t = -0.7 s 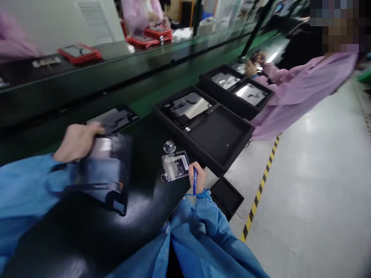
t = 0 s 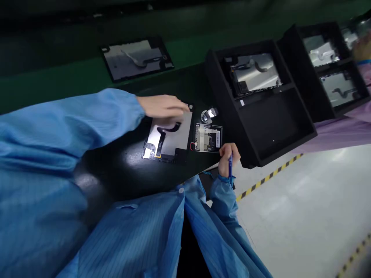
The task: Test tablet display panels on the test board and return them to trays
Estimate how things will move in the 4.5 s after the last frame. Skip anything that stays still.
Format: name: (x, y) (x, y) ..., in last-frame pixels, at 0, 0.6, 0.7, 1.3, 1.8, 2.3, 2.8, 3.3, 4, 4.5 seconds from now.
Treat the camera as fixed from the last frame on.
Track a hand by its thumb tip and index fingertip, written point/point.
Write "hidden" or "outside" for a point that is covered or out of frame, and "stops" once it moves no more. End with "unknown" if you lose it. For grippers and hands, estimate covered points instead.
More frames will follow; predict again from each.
tablet display panel: (169, 134) (169, 126) (169, 125) (169, 120) (169, 120) (168, 119) (166, 119) (170, 122) (178, 124) (174, 128)
blue pen: (230, 166) (215, 158) (216, 157) (216, 156) (216, 158) (185, 159) (184, 160) (203, 148) (212, 153) (209, 152)
left hand: (179, 115)/(184, 114) (165, 126)/(169, 110) (164, 125)/(168, 110) (166, 126)/(166, 110) (167, 127)/(166, 110) (165, 124)/(165, 111) (165, 124)/(166, 110) (167, 123)/(167, 114) (190, 144)/(192, 141) (192, 137)/(191, 137)
right hand: (228, 144)/(222, 150) (211, 142)/(211, 138) (216, 142)/(212, 137) (215, 142)/(211, 141) (218, 143)/(214, 139) (168, 143)/(175, 150) (168, 147)/(174, 156) (193, 130)/(189, 131) (198, 140)/(199, 134) (206, 140)/(203, 132)

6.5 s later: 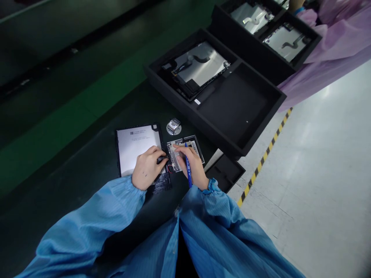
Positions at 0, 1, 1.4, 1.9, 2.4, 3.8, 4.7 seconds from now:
tablet display panel: (141, 157) (145, 158) (146, 163) (142, 168) (149, 214) (134, 163) (135, 161)
blue pen: (188, 165) (185, 161) (185, 164) (175, 178) (190, 174) (191, 156) (187, 166)
test circuit board: (185, 154) (191, 154) (191, 157) (189, 159) (189, 159) (181, 158) (177, 159)
left hand: (166, 157)/(166, 156) (168, 158)/(169, 160) (163, 159)/(163, 152) (101, 177)/(111, 171) (123, 161)/(147, 163) (99, 157)/(113, 155) (102, 159)/(123, 152)
right hand: (178, 156)/(174, 152) (176, 158)/(175, 148) (174, 161)/(174, 148) (165, 194)/(160, 153) (168, 170)/(177, 129) (183, 146)/(181, 150) (177, 155)/(173, 158)

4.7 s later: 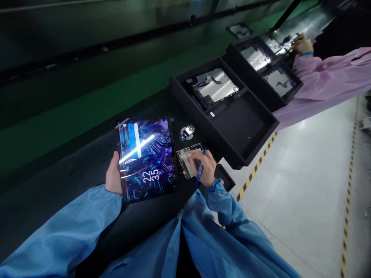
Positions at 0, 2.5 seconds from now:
test circuit board: (191, 161) (201, 169)

